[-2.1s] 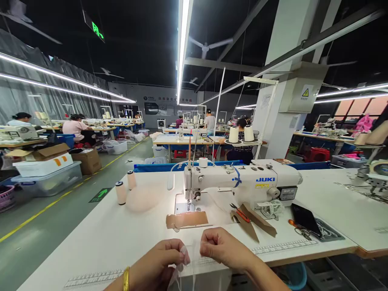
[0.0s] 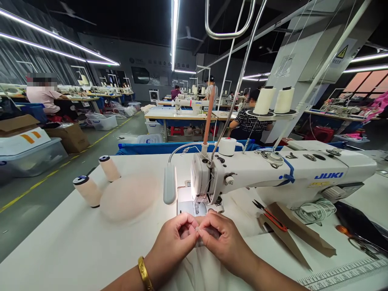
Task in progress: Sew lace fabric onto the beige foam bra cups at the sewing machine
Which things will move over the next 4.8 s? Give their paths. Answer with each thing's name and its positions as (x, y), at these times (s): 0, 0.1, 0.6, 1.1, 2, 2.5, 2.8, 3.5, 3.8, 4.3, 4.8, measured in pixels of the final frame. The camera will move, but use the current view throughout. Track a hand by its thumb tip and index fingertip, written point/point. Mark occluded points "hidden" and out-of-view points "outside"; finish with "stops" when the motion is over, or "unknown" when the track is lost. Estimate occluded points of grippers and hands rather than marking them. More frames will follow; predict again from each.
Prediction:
sheer pale lace fabric piece: (198, 259) (198, 259) (199, 260) (201, 258) (204, 242) (204, 242) (204, 242) (204, 215) (202, 218) (202, 218) (203, 236)
left hand: (201, 232)/(196, 234) (201, 231)/(194, 236) (202, 234)/(198, 231) (194, 228)/(194, 228) (194, 235)/(202, 223) (195, 233)/(202, 221) (195, 235)/(203, 223) (190, 227)/(196, 223) (200, 226)/(194, 236) (198, 224)/(195, 232) (195, 246)/(204, 259)
right hand: (201, 230)/(203, 239) (201, 230)/(203, 238) (203, 231)/(204, 238) (206, 228)/(204, 232) (209, 219)/(199, 217) (210, 217)/(200, 216) (211, 217)/(199, 216) (215, 212)/(208, 216) (214, 211)/(208, 218) (214, 210)/(212, 225) (206, 247)/(222, 254)

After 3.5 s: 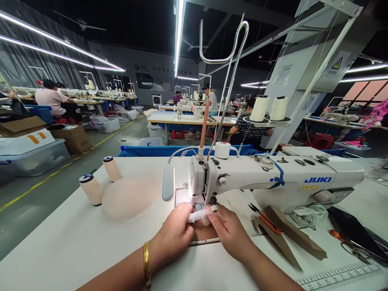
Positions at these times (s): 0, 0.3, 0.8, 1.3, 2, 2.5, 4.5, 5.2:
sheer pale lace fabric piece: (199, 215) (197, 217) (198, 217) (198, 234) (199, 229) (195, 215) (194, 213) (193, 226)
left hand: (186, 226)/(193, 223) (195, 225)/(190, 233) (194, 224)/(191, 230) (191, 244)/(198, 257) (196, 229)/(198, 239) (193, 213)/(193, 226) unknown
right hand: (210, 212)/(203, 216) (209, 210)/(204, 217) (209, 209)/(207, 223) (201, 244)/(215, 252) (201, 239)/(209, 241) (203, 222)/(197, 222) (208, 222)/(196, 218) (207, 234)/(198, 237)

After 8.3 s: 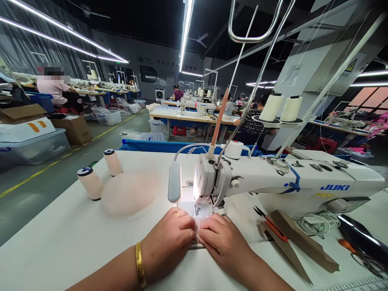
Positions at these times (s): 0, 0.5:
right hand: (201, 233)/(203, 242) (207, 230)/(199, 233)

